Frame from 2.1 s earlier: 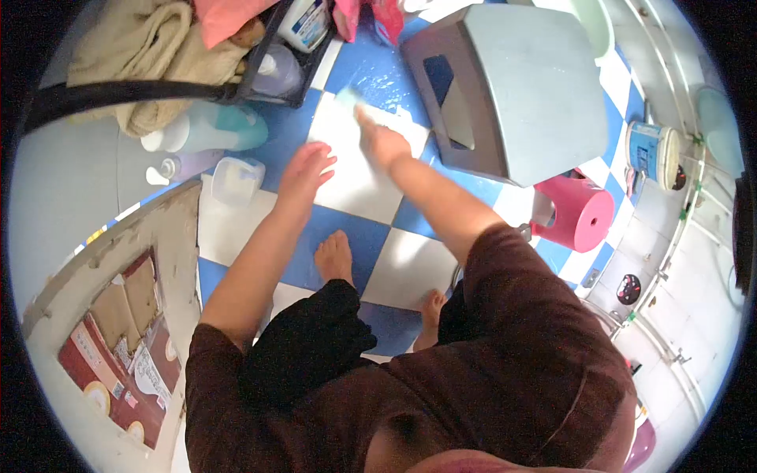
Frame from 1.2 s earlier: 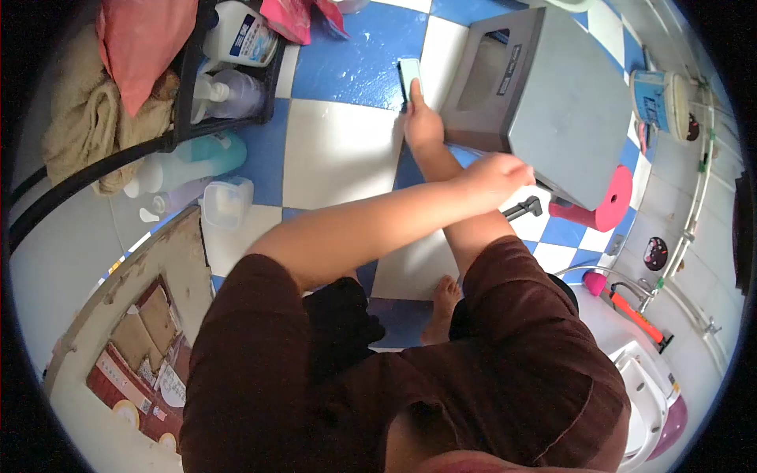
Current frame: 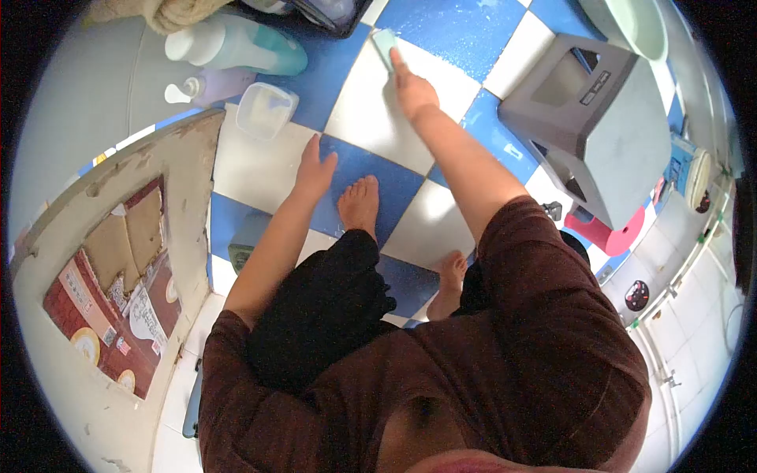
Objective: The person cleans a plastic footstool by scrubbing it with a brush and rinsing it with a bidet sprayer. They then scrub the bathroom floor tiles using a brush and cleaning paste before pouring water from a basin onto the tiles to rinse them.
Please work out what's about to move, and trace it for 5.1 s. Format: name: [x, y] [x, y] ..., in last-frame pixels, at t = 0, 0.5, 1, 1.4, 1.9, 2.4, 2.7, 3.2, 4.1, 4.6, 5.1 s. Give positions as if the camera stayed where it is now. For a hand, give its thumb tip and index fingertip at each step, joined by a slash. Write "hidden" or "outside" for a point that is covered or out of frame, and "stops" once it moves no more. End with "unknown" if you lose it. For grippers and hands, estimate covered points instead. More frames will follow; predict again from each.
pale green scrub brush: [386, 46] [351, 144] [428, 85] [477, 70] [351, 101] [448, 86] [432, 64] [461, 48] [489, 11] outside outside
left hand: [333, 154]/[314, 135] [335, 158]/[316, 135] [338, 161]/[322, 136] [337, 163]/[321, 138] [338, 163]/[323, 139] [429, 117]/[428, 82] [502, 80]/[501, 52] outside outside outside outside
right hand: [395, 94]/[386, 65] [382, 142]/[380, 125] [424, 119]/[421, 99] [461, 108]/[464, 88] [390, 114]/[371, 91] [464, 116]/[464, 88] [453, 98]/[455, 74] [466, 77]/[467, 44] [483, 42]/[486, 18] outside outside

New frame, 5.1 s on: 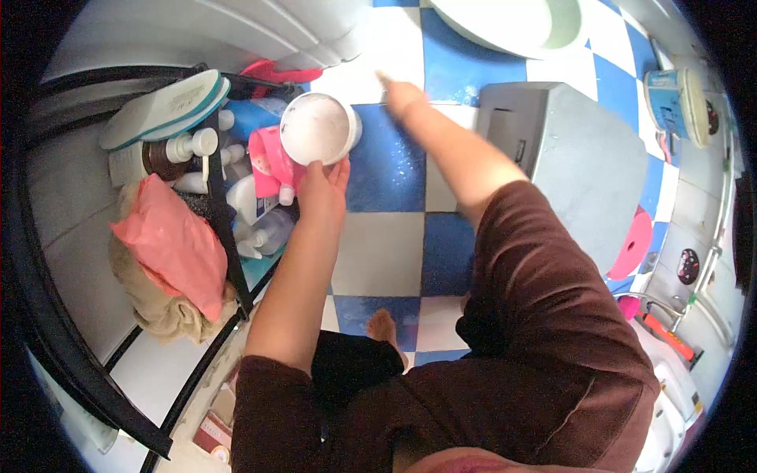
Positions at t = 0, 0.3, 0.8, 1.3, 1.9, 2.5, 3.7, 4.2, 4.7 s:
pale green scrub brush: [377, 71] [366, 78] [397, 45] [384, 41] [379, 57] [350, 82] [429, 55] [425, 27] [422, 124]
white tub of cleaning paste: [319, 129] [319, 105] [318, 104] [318, 104] [318, 104] [319, 125] [321, 91] stops
left hand: [322, 161]/[325, 150] [322, 132]/[326, 124] [375, 168]/[340, 156] [389, 197]/[346, 164] [378, 163]/[343, 156] [317, 151]/[323, 150] [378, 192]/[358, 162] [370, 186]/[358, 163] [370, 193]/[360, 161]
right hand: [390, 95]/[383, 70] [393, 97]/[379, 77] [404, 77]/[394, 59] [399, 56]/[386, 39] [393, 87]/[376, 66] [371, 92]/[351, 83] [431, 88]/[426, 67] [424, 59]/[424, 39] [423, 160]/[426, 138]

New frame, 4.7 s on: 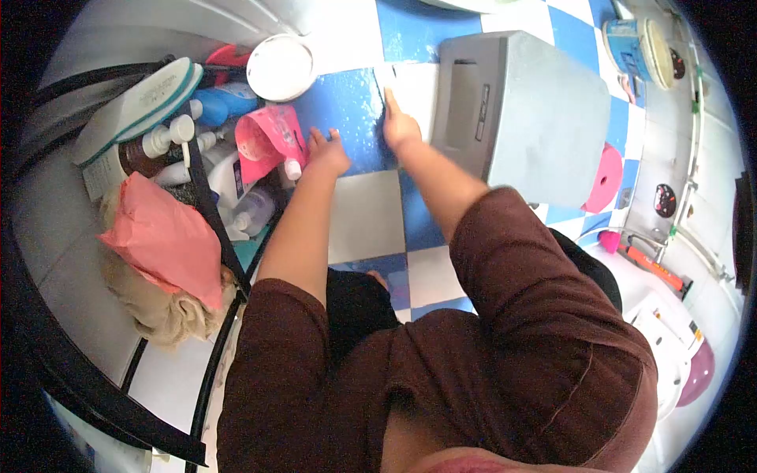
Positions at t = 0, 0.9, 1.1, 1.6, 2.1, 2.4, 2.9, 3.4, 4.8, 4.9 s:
pale green scrub brush: [384, 85] [416, 76] [396, 86] [404, 95] [406, 88] [429, 73] [467, 49] [411, 56] outside outside
gray plastic footstool: [525, 116] [525, 116] [525, 116] [525, 116] [541, 110] [559, 114] [562, 124] stops
pale green wash basin: [470, 4] [470, 4] [470, 4] [470, 4] [470, 4] [470, 4] [470, 4] [470, 4] outside outside
left hand: [343, 158]/[329, 130] [343, 148]/[330, 128] [349, 130]/[335, 118] [425, 112]/[416, 90] [533, 160]/[494, 112] [550, 164]/[526, 122] [437, 84]/[428, 64] [371, 57]/[352, 40] outside outside
right hand: [390, 119]/[390, 98] [410, 96]/[421, 78] [401, 102]/[407, 85] [402, 114]/[410, 99] [408, 108]/[414, 88] [438, 98]/[440, 81] [443, 78]/[449, 56] [412, 71]/[425, 48] outside outside

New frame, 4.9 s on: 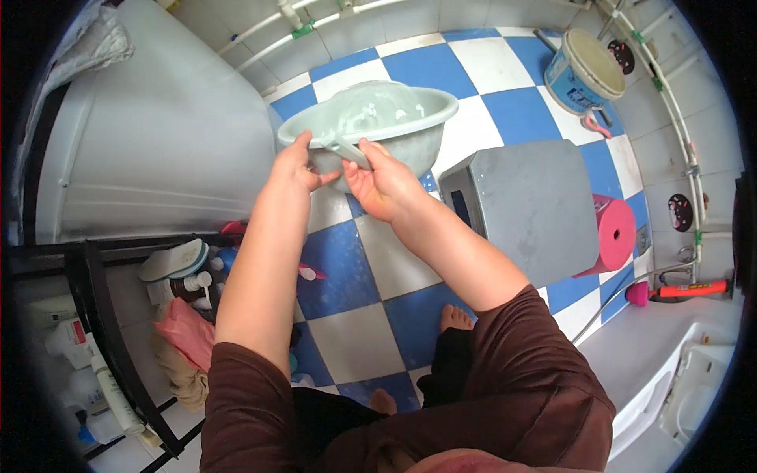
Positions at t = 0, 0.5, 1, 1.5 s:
pale green scrub brush: [349, 151] [368, 207] [401, 185] [419, 200]
pale green wash basin: [368, 128] [370, 141] [389, 109] [415, 70]
left hand: [309, 133]/[310, 143] [309, 165]/[314, 166] [353, 66]/[346, 77] [417, 71]/[398, 71]
right hand: [364, 141]/[356, 143] [366, 186]/[358, 184] [393, 171]/[385, 155] [412, 189]/[405, 170]

